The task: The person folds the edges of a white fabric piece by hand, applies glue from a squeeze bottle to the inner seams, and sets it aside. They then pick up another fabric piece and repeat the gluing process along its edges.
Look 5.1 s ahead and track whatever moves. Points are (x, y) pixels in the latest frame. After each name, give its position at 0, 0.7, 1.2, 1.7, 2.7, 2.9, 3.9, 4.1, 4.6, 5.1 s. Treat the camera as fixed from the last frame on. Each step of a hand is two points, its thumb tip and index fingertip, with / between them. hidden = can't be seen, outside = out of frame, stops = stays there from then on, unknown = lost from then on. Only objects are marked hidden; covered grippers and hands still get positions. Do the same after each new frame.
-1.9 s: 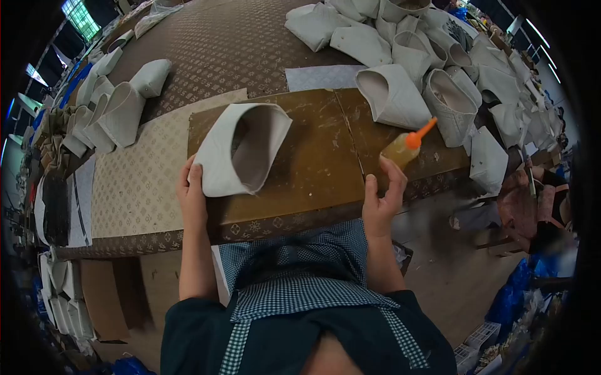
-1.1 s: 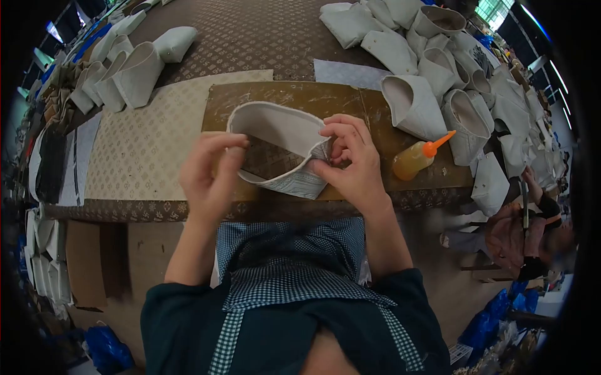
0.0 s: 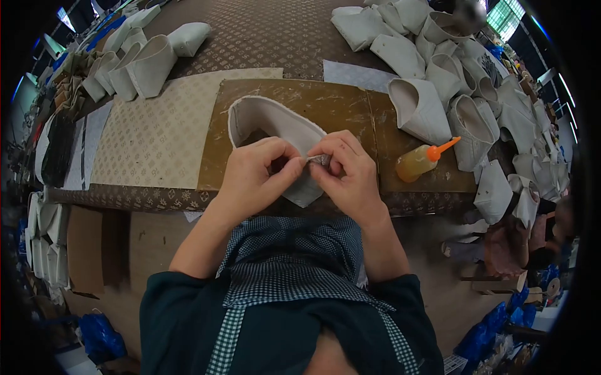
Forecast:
left hand: (297, 161)/(293, 160) (302, 158)/(297, 158) (302, 169)/(295, 160) (295, 169)/(294, 161) (300, 174)/(295, 168) (300, 174)/(295, 170) (296, 183)/(294, 177) (292, 178)/(288, 174) (228, 120)/(224, 99) (233, 117)/(246, 108)
right hand: (316, 168)/(316, 155) (317, 171)/(317, 158) (315, 169)/(309, 154) (314, 169)/(311, 157) (315, 169)/(312, 162) (319, 172)/(315, 161) (308, 181)/(313, 176) (307, 178)/(314, 175) (315, 183)/(330, 137) (329, 171)/(340, 142)

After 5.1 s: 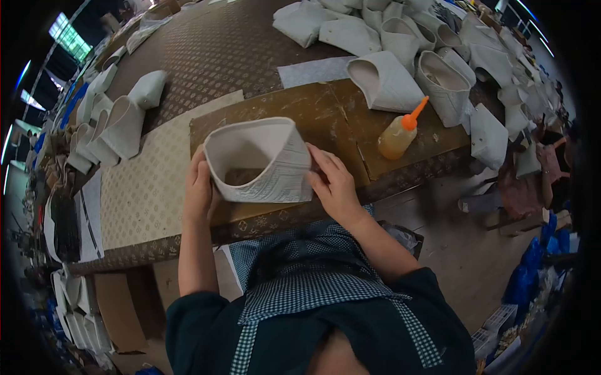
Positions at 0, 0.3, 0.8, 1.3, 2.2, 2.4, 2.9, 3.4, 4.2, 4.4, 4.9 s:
white embossed fabric shell: (259, 161) (225, 145) (243, 137) (230, 142) (243, 141) (254, 153) (284, 154) (290, 153) (285, 158) stops
glue squeeze bottle with orange nozzle: (398, 137) (398, 137) (400, 135) (315, 185) (383, 164) (395, 168) (392, 164) (386, 160) (386, 161) (382, 162) (367, 167)
left hand: (203, 157)/(214, 143) (179, 171)/(176, 163) (277, 191)/(276, 180) (333, 200)/(302, 153) (212, 164)/(208, 151) (212, 167)/(214, 153) (234, 155)/(238, 143) (242, 152)/(244, 140) (239, 164)/(240, 150) (235, 167)/(238, 154) (232, 166)/(235, 151)
right hand: (308, 177)/(309, 145) (306, 144)/(306, 118) (391, 150)/(417, 132) (316, 207)/(340, 162) (411, 176)/(397, 147) (420, 180)/(414, 147) (392, 172)/(425, 148) (386, 166)/(416, 144) (391, 162)/(416, 145) (386, 164)/(409, 145) (372, 167)/(391, 145)

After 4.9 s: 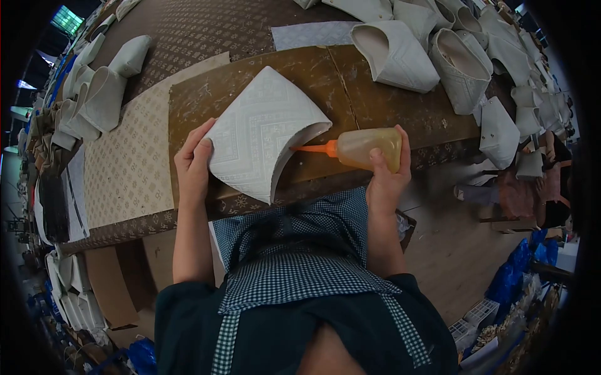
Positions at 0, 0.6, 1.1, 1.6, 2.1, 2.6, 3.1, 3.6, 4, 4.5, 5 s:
white embossed fabric shell: (264, 134) (264, 134) (266, 136) (267, 138) (246, 111) (248, 112) (257, 120) (249, 122) stops
glue squeeze bottle with orange nozzle: (365, 149) (350, 159) (343, 177) (349, 181) (360, 153) (348, 153) (337, 170) (395, 158) (376, 122) (361, 122) (348, 123)
left hand: (208, 140)/(213, 123) (209, 141)/(213, 124) (207, 131)/(213, 114) (283, 78)/(274, 67) (203, 83)/(203, 53) (212, 87)/(208, 56) (230, 107)/(231, 57) (200, 159)/(192, 121) (196, 139)/(197, 122) stops
right hand: (372, 150)/(396, 128) (357, 158)/(377, 132) (352, 175)/(368, 146) (361, 180)/(372, 152) (368, 155)/(395, 128) (354, 157)/(384, 128) (345, 173)/(367, 143) (404, 164)/(430, 143) (379, 125)/(416, 107) (369, 123)/(394, 102) (354, 122)/(376, 99)

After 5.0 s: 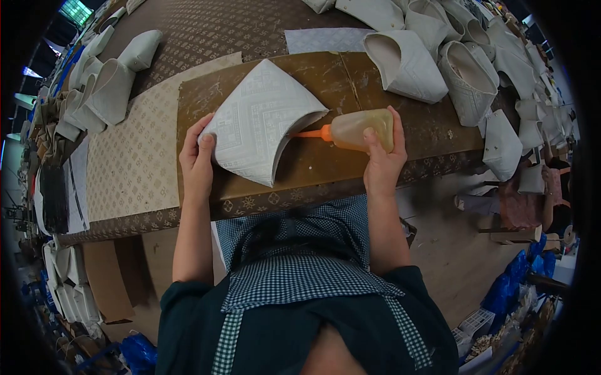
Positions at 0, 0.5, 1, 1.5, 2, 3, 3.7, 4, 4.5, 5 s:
white embossed fabric shell: (260, 122) (261, 122) (265, 123) (268, 122) (268, 110) (268, 112) (263, 118) (247, 118) (134, 143) (117, 110)
glue squeeze bottle with orange nozzle: (359, 130) (348, 138) (342, 157) (356, 158) (356, 152) (355, 162) (350, 173) (355, 165) (352, 140) (340, 137)
left hand: (208, 134)/(210, 118) (208, 133)/(210, 118) (207, 128)/(211, 113) (285, 65)/(272, 60) (240, 80)/(239, 49) (241, 84)/(234, 51) (239, 97)/(229, 54) (219, 105)/(209, 58) (118, 182)/(109, 168) (123, 140)/(109, 146)
right hand: (365, 130)/(387, 109) (355, 137)/(375, 111) (349, 156)/(365, 125) (367, 160)/(385, 135) (363, 155)/(391, 127) (362, 167)/(392, 141) (357, 176)/(384, 148) (361, 170)/(391, 142) (367, 142)/(386, 117) (352, 139)/(376, 112)

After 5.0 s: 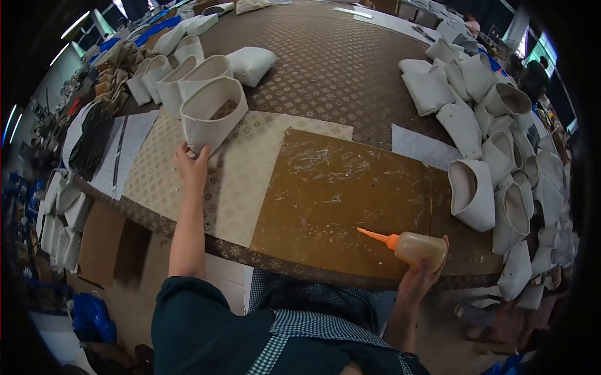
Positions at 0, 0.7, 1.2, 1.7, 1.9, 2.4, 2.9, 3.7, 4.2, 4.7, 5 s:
white embossed fabric shell: (213, 114) (256, 75) stops
glue squeeze bottle with orange nozzle: (417, 249) (437, 252) (461, 296) (450, 288) (451, 291) (446, 280) (443, 264) (435, 260) (424, 260) (414, 265) (409, 272)
white embossed fabric shell: (471, 193) (471, 193) (463, 191) (359, 199) (359, 215) (360, 216) (374, 224) (360, 218) stops
left hand: (206, 147)/(187, 142) (376, 141)/(372, 140) (453, 191)/(456, 179) (357, 262)/(372, 261) (318, 227)/(321, 200) (325, 216)/(328, 198) (352, 222)/(354, 203) (321, 216)/(327, 201) (321, 210)/(327, 196) unknown
right hand: (429, 257)/(447, 237) (451, 261)/(455, 244) (471, 306)/(475, 292) (461, 299)/(468, 279) (461, 303)/(470, 282) (447, 288)/(475, 278) (441, 269)/(471, 261) (439, 264)/(461, 254) (429, 263)/(451, 248) (419, 268)/(440, 248) (418, 274)/(434, 252)

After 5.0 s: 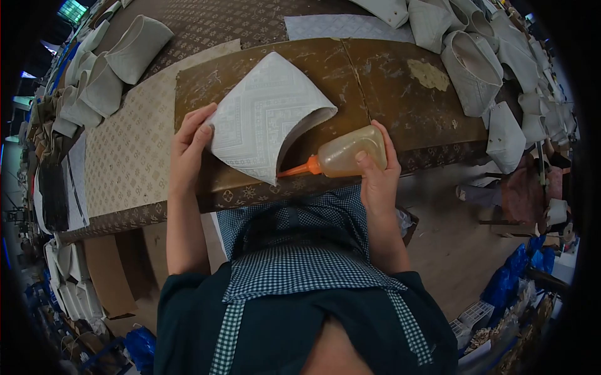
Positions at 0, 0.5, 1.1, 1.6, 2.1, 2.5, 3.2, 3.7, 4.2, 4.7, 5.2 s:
glue squeeze bottle with orange nozzle: (348, 155) (356, 157) (373, 139) (372, 133) (368, 146) (393, 147) (396, 161) (400, 134) (380, 137) (372, 139) (364, 149)
white embossed fabric shell: (266, 118) (267, 118) (267, 92) (268, 87) (270, 90) (288, 96) (244, 156) (279, 116) stops
left hand: (208, 124)/(213, 106) (291, 66)/(275, 55) (244, 73)/(232, 32) (246, 68)/(233, 30) (252, 72)/(236, 33) (267, 82)/(249, 46) (199, 171)/(188, 152) (228, 116)/(225, 103) stops
right hand: (358, 153)/(374, 123) (369, 157)/(381, 130) (379, 143)/(412, 119) (376, 140)/(412, 114) (375, 150)/(404, 124) (406, 151)/(423, 131) (409, 167)/(432, 141) (403, 141)/(440, 121) (388, 137)/(414, 116) (381, 140)/(402, 117) (373, 150)/(393, 123)

